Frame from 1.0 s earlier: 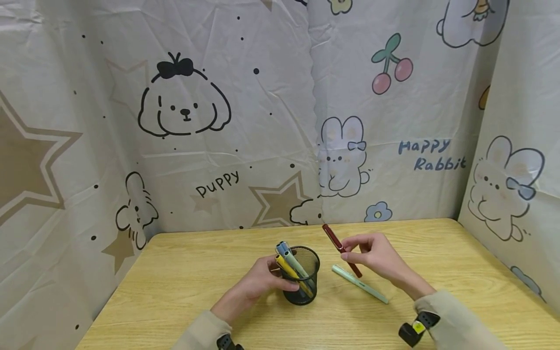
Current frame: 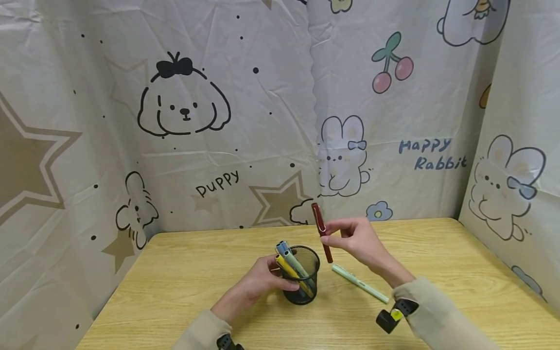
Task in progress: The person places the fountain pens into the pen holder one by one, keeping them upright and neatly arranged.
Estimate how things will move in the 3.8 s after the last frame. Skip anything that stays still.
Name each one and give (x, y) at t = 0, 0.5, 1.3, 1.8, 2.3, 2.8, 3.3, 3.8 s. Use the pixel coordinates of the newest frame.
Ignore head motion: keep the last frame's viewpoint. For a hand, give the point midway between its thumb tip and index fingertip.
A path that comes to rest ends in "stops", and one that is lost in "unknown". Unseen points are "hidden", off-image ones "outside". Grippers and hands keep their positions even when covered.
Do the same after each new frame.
dark red fountain pen: (322, 232) (316, 229) (309, 239) (307, 248) (300, 257) stops
right hand: (319, 234) (312, 232) (305, 239) (304, 247) (304, 248) (330, 247) (354, 261) (356, 276)

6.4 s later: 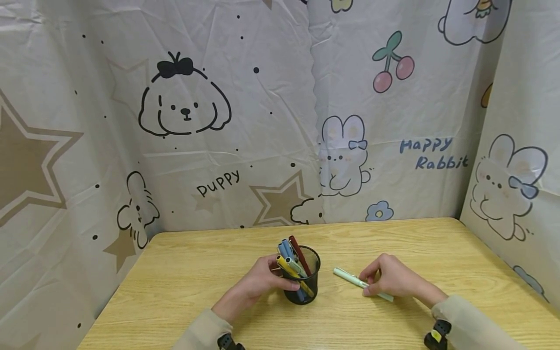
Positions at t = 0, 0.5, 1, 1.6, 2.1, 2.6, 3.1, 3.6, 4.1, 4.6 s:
mint green fountain pen: (363, 285) (364, 284) (366, 283) (363, 280) (358, 277) (354, 272) (350, 268) (344, 261) (338, 258) (329, 249)
right hand: (357, 285) (359, 286) (359, 284) (356, 280) (351, 276) (350, 270) (346, 267) (341, 260) (335, 257) (326, 251)

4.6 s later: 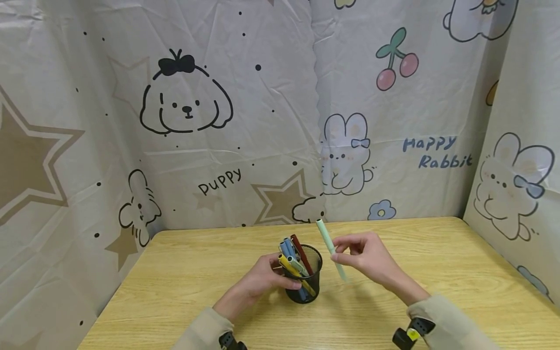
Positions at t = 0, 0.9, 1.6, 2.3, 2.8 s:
mint green fountain pen: (332, 249) (318, 233) (314, 239) (311, 247) (310, 251)
right hand: (328, 250) (316, 235) (310, 238) (309, 246) (308, 252)

